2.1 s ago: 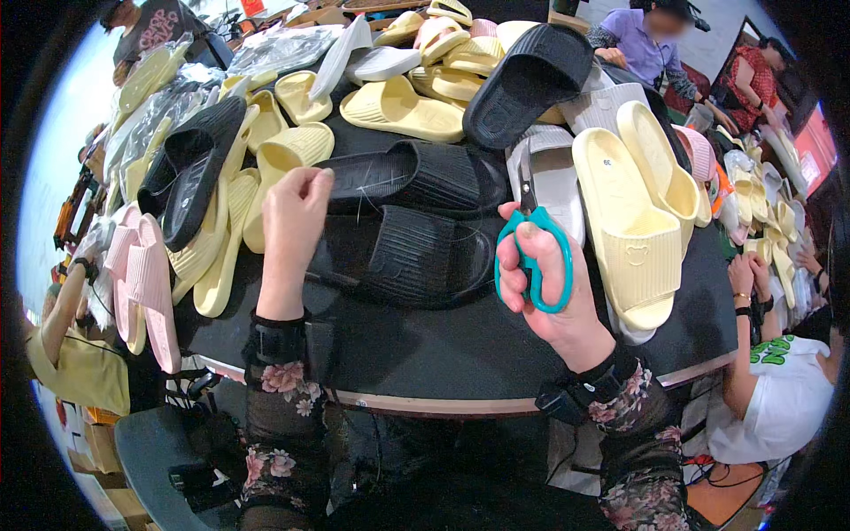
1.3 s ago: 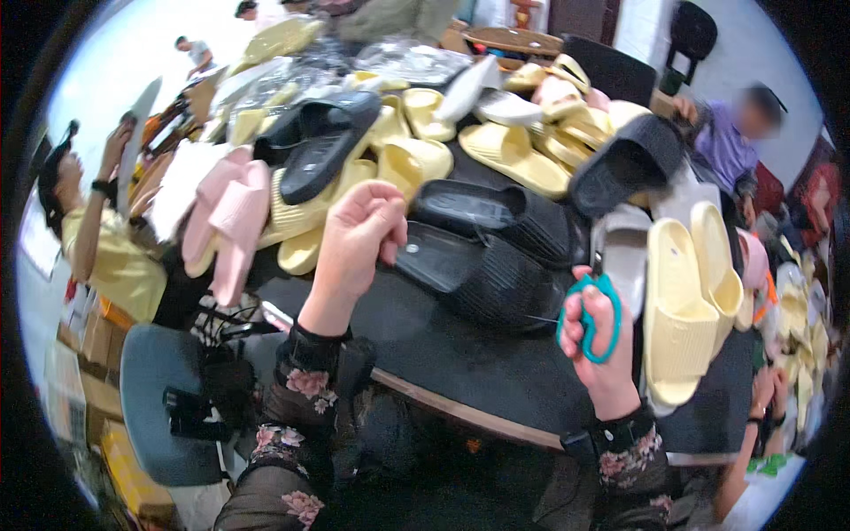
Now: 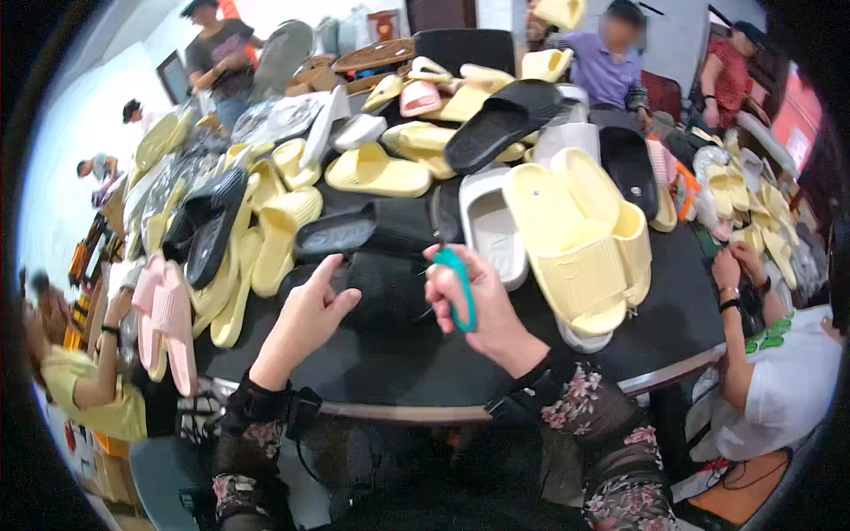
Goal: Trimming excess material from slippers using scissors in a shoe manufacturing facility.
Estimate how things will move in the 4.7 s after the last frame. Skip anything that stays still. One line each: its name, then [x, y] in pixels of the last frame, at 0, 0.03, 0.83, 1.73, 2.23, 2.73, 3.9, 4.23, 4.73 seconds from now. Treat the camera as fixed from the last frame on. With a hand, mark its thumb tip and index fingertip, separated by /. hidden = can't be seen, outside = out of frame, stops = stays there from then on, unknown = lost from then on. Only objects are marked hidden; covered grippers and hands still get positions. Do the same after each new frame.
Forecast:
teal-handled scissors: [450, 272] [446, 271] [490, 258] [557, 265] [557, 270] [542, 272] [535, 265] [538, 273] hidden
pair of black slippers: [379, 259] [379, 259] [396, 242] [464, 208] [518, 108] [503, 131] stops
pale yellow slipper: [377, 173] [377, 173] [377, 173] [377, 173] [377, 173] [377, 173] [408, 148] stops
left hand: [351, 298]/[336, 262] [355, 290]/[335, 254] [404, 237]/[400, 235] [474, 207]/[461, 198] [499, 112]/[507, 70] [373, 196]/[349, 171] [420, 159]/[403, 138] [415, 172]/[427, 130] unknown
right hand: [433, 269]/[429, 257] [429, 273]/[425, 259] [475, 267]/[467, 245] [541, 265]/[537, 243] [550, 263]/[543, 244] [525, 276]/[519, 256] [521, 270]/[518, 259] [524, 270]/[520, 258] [547, 264]/[521, 260]

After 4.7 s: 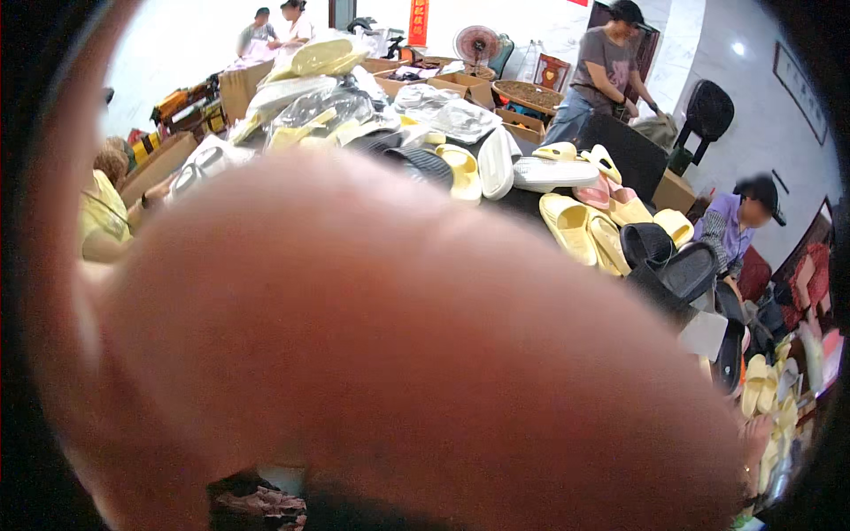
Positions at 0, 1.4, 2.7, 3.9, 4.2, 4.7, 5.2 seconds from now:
teal-handled scissors: hidden [706, 380] [742, 381] [618, 388] [636, 383] [647, 381] [616, 381]
pair of black slippers: [405, 157] [405, 157] [562, 346] [564, 381] [564, 381] [595, 337] [613, 300]
right hand: [674, 433]/[656, 415] [714, 364]/[668, 321] [768, 377]/[745, 320] [621, 388]/[601, 374] [642, 379]/[621, 365] [647, 381]/[631, 359] [607, 393]/[629, 368]

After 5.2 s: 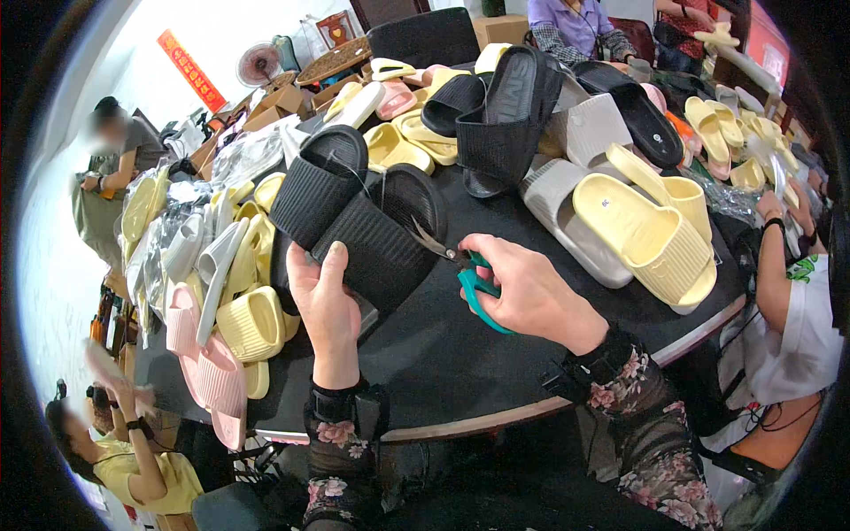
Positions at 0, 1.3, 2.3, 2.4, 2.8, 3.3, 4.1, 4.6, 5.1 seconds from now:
teal-handled scissors: [467, 271] [470, 275] [479, 274] [478, 272] [484, 259] [486, 255] [481, 249] [496, 261] [584, 234]
pair of black slippers: [356, 226] [373, 227] [386, 230] [388, 233] [397, 234] [393, 237] [391, 232] [419, 190] [564, 140]
left hand: [339, 245]/[320, 217] [367, 276]/[331, 232] [385, 278]/[347, 233] [390, 279]/[353, 233] [404, 286]/[371, 235] [418, 299]/[390, 248] [409, 297]/[383, 248] [449, 233]/[426, 187] [543, 162]/[539, 126]
right hand: [470, 288]/[469, 248] [486, 289]/[482, 254] [493, 288]/[489, 253] [490, 286]/[490, 252] [491, 273]/[492, 240] [495, 271]/[494, 233] [485, 267]/[490, 226] [482, 279]/[485, 223] [570, 239]/[571, 188]

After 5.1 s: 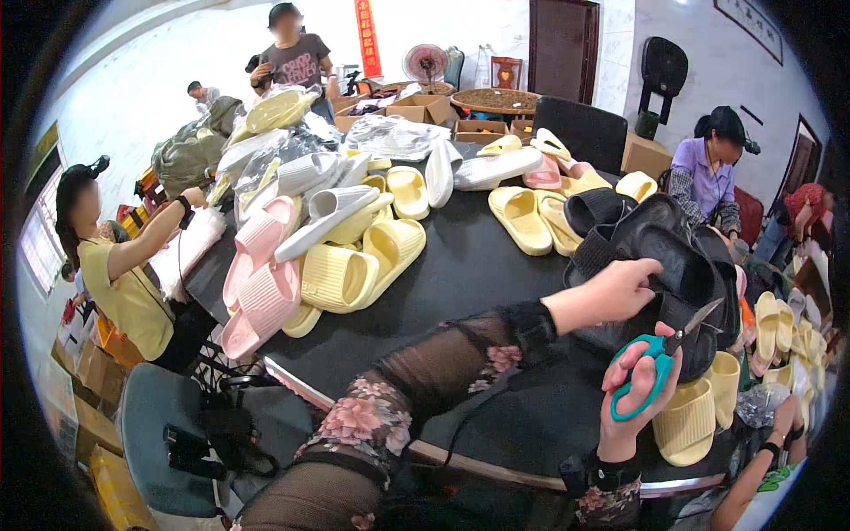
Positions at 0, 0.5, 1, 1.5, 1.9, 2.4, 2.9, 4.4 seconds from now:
teal-handled scissors: [653, 358] [618, 352] [586, 356] [589, 353] [632, 344] [548, 351] [531, 360] [531, 357]
pair of black slippers: [671, 285] [651, 315] stops
pair of light gray slippers: [316, 173] [316, 173] [319, 169] [417, 133] [467, 336] [447, 345] stops
left hand: [644, 293]/[655, 265] [390, 177]/[386, 161] [339, 185]/[348, 175] [404, 121]/[410, 111] [440, 367]/[459, 351] [413, 371]/[415, 359] [442, 346]/[447, 325] [474, 361]/[475, 355]
right hand: [646, 356]/[660, 322] [602, 349]/[616, 321] [568, 359]/[584, 328] [575, 359]/[593, 326] [610, 344]/[628, 315] [536, 362]/[546, 333] [518, 371]/[533, 343] [519, 370]/[532, 342]

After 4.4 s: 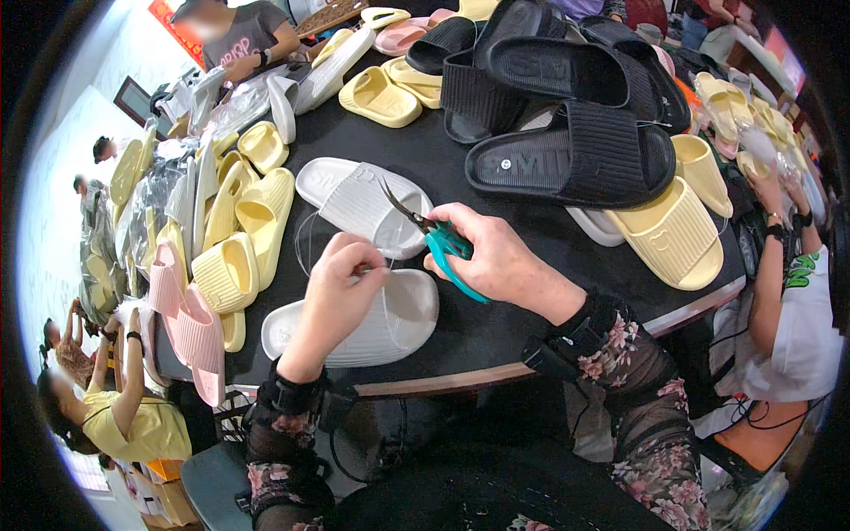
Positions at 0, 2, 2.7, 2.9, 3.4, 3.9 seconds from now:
teal-handled scissors: [437, 239] [438, 255] [443, 254] [450, 252] [448, 249] [439, 256]
left hand: [381, 276]/[378, 269] [358, 286]/[357, 281] [268, 419]/[265, 417] [260, 414]/[260, 413] [273, 418]/[270, 412] [346, 327]/[321, 281]
right hand: [430, 261]/[431, 222] [448, 269]/[449, 243] [453, 262]/[444, 233] [455, 259]/[442, 227] [453, 260]/[439, 229] [448, 266]/[436, 232]

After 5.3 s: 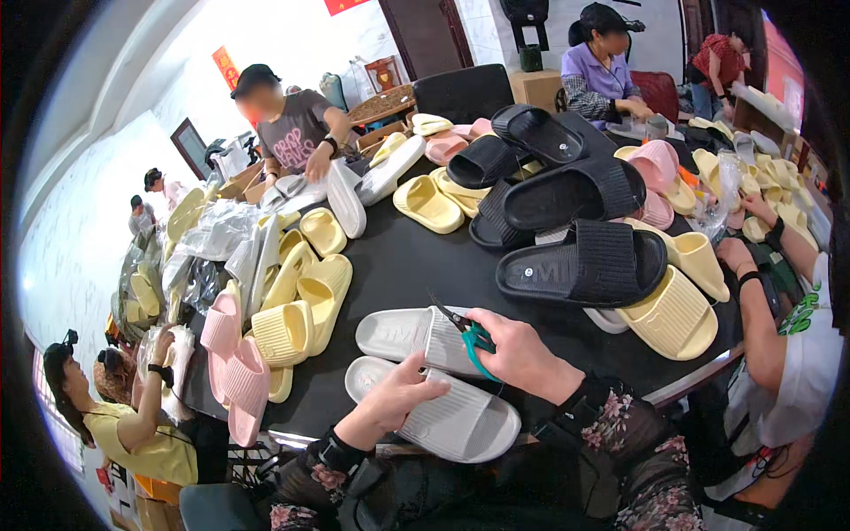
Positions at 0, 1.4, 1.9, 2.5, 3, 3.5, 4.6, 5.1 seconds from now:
teal-handled scissors: [470, 335] [461, 358] [459, 356] [463, 346] [465, 339] [469, 338] [489, 343] [576, 378]
pair of light gray slippers: [432, 378] [363, 335] [374, 338] [375, 342] [370, 337] [372, 335] [408, 381] [439, 330]
left hand: [446, 381]/[443, 356] [366, 361]/[337, 331] [387, 369]/[358, 332] [399, 374]/[379, 344] [402, 378]/[388, 349] [405, 382]/[394, 356] [394, 417]/[390, 380] [430, 335]/[422, 320]
right hand: [475, 343]/[471, 314] [467, 365]/[461, 336] [466, 366]/[462, 335] [465, 362]/[464, 330] [468, 354]/[462, 320] [470, 356]/[466, 315] [479, 359]/[481, 319] [559, 384]/[566, 352]

